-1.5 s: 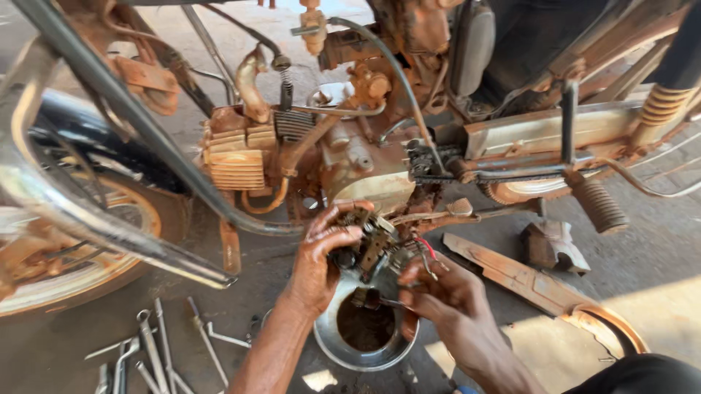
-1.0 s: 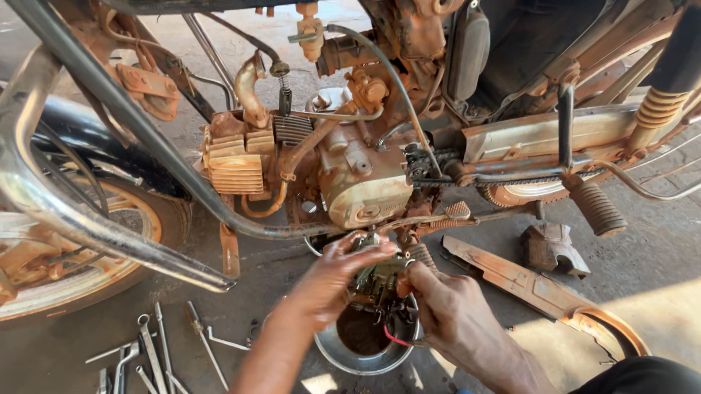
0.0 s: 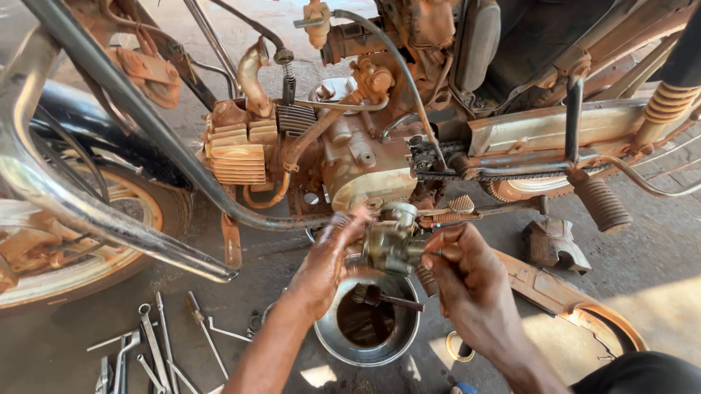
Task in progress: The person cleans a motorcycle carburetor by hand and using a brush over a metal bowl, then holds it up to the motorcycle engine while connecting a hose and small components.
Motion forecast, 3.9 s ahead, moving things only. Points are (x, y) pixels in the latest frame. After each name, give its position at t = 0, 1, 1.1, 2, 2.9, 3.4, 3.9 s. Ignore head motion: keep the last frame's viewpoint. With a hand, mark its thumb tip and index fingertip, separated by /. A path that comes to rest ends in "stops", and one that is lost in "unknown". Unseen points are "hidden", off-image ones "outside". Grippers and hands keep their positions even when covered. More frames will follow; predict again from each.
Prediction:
metal carburetor with red wire: (389, 245) (344, 226) (347, 233) (361, 241) (391, 238) (389, 244) (399, 246)
left hand: (360, 213)/(373, 217) (310, 194)/(343, 191) (316, 199)/(347, 199) (339, 208)/(354, 214) (363, 219)/(374, 209) (359, 229)/(362, 220) (377, 248)/(389, 230)
right hand: (430, 261)/(433, 249) (408, 293)/(407, 277) (387, 313)/(390, 298) (365, 299)/(368, 315) (389, 274)/(406, 266) (420, 275)/(414, 269) (416, 268)/(431, 265)

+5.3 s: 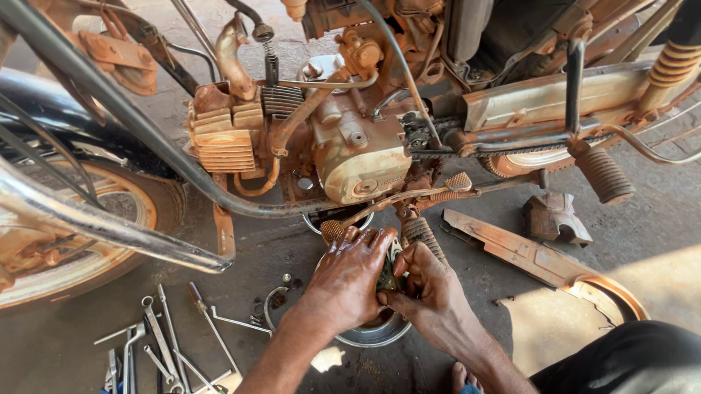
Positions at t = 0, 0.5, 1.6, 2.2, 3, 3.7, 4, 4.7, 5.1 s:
metal carburetor with red wire: (386, 274) (392, 260) (392, 261) (348, 223) (343, 226) (356, 237) stops
left hand: (376, 305)/(389, 228) (368, 282)/(386, 221) (405, 293)/(381, 221) (309, 212)/(333, 203) (311, 207)/(333, 204) (333, 211)/(360, 220) (329, 208)/(353, 211) (327, 210)/(351, 214) (329, 212)/(347, 215)
right hand: (384, 297)/(399, 271) (409, 266)/(400, 257) (394, 245)/(392, 223) (489, 171)/(469, 168) (376, 314)/(382, 300) (370, 317)/(371, 300) (375, 314)/(371, 298) (377, 322)/(369, 301) (378, 323)/(373, 306)

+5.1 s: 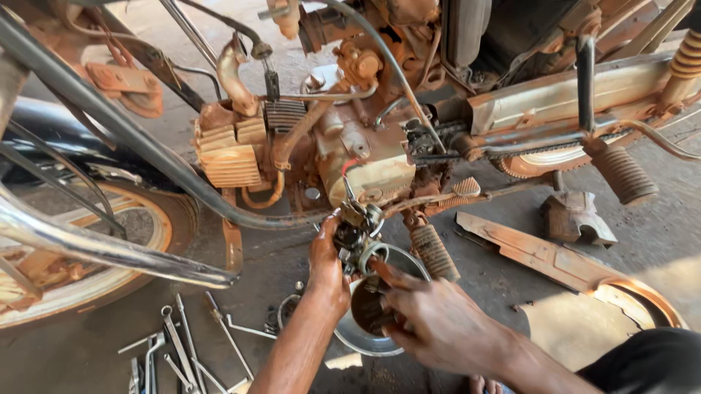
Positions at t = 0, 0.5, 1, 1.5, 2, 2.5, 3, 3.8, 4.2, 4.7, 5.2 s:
metal carburetor with red wire: (358, 241) (356, 240) (355, 236) (352, 235) (341, 237) (345, 237) (342, 235) (341, 236) (349, 239) (345, 239) (345, 230)
left hand: (335, 219)/(354, 220) (329, 216)/(352, 216) (329, 213)/(353, 212) (325, 219)/(349, 219) (307, 218)/(331, 210) (316, 217)/(340, 214) (314, 209)/(336, 210) (308, 219)/(338, 209) (315, 216)/(349, 219) (321, 218)/(347, 218) (314, 215)/(340, 215)
right hand: (387, 331)/(381, 313) (381, 332)/(379, 313) (379, 328)/(378, 312) (372, 322)/(376, 306) (391, 339)/(385, 310) (368, 323)/(373, 303) (358, 337)/(358, 307) (366, 339)/(370, 314) (354, 327)/(352, 302) (352, 330)/(349, 304) (358, 332)/(353, 311)

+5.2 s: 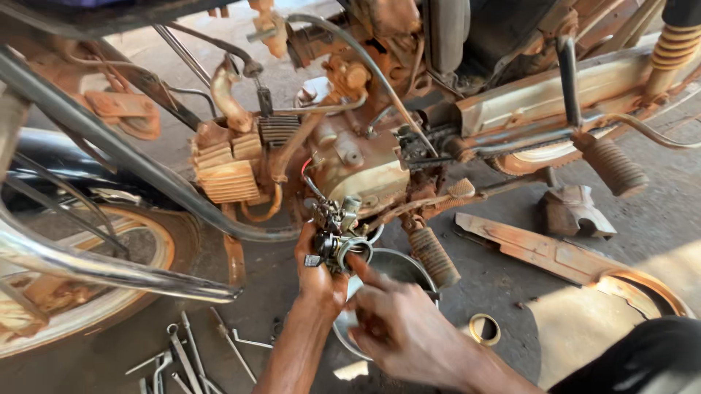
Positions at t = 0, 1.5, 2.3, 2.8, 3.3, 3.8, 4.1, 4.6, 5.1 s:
metal carburetor with red wire: (340, 238) (339, 242) (340, 243) (344, 245) (342, 245) (343, 243) (353, 249) (343, 250) (350, 251)
left hand: (309, 224)/(334, 223) (308, 226)/(336, 219) (311, 232)/(348, 228) (318, 234)/(353, 233) (313, 232)/(339, 229) (313, 234)/(337, 230) (314, 235)/(344, 238) (309, 239)/(332, 236) (321, 237)/(341, 236)
right hand: (355, 334)/(349, 314) (387, 328)/(384, 315) (331, 342)/(340, 315) (353, 336)/(359, 309) (372, 328)/(378, 312) (370, 331)/(370, 321) (343, 321)/(346, 301) (358, 344)/(358, 323) (380, 325)/(374, 311)

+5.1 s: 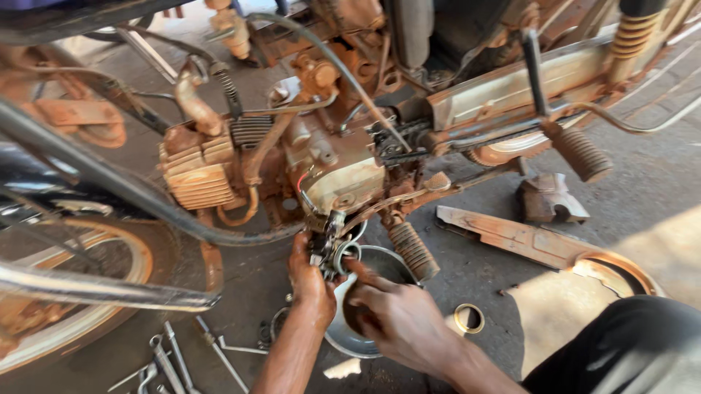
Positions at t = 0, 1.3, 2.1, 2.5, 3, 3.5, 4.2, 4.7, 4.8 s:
left hand: (303, 235)/(324, 233) (306, 228)/(325, 226) (318, 229)/(326, 230) (305, 233)/(330, 232) (307, 238)/(341, 236) (298, 238)/(323, 232) (312, 237)/(349, 241) (300, 239)/(334, 235) (299, 239)/(326, 234)
right hand: (365, 320)/(358, 307) (358, 333)/(356, 322) (357, 245)/(362, 235) (381, 224)/(375, 219) (360, 234)/(361, 228) (359, 240)/(354, 235) (350, 239)/(346, 221) (368, 258)/(360, 230) (359, 263)/(352, 223)

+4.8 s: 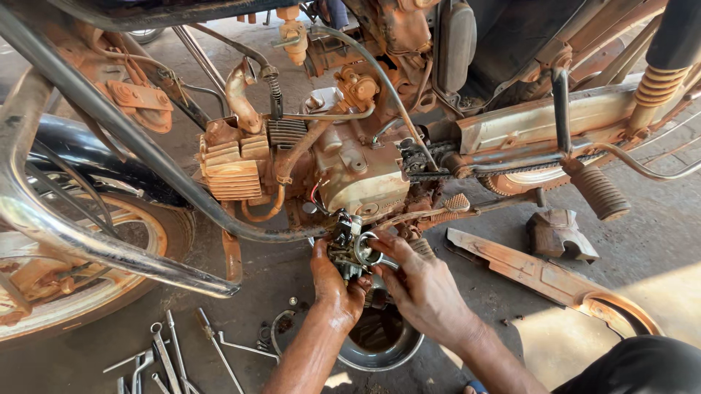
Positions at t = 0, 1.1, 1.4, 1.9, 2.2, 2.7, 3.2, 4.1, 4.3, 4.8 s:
metal carburetor with red wire: (354, 247) (357, 248) (355, 247) (358, 247) (358, 248) (360, 250) (359, 251) (368, 245) (363, 240) (362, 233)
left hand: (322, 239)/(348, 237) (325, 238)/(362, 241) (323, 239)/(354, 239) (328, 234)/(351, 234) (329, 232)/(355, 233) (329, 237)/(354, 237) (328, 236)/(354, 236) (341, 233)/(353, 227) (338, 232)/(347, 230) (331, 223)/(336, 224)
right hand: (384, 267)/(381, 228) (408, 283)/(391, 228) (402, 279)/(390, 215) (399, 291)/(382, 227) (404, 286)/(386, 224) (402, 287)/(390, 225) (406, 292)/(392, 228) (405, 261)/(388, 218) (380, 311)/(374, 266) (383, 301)/(390, 254)

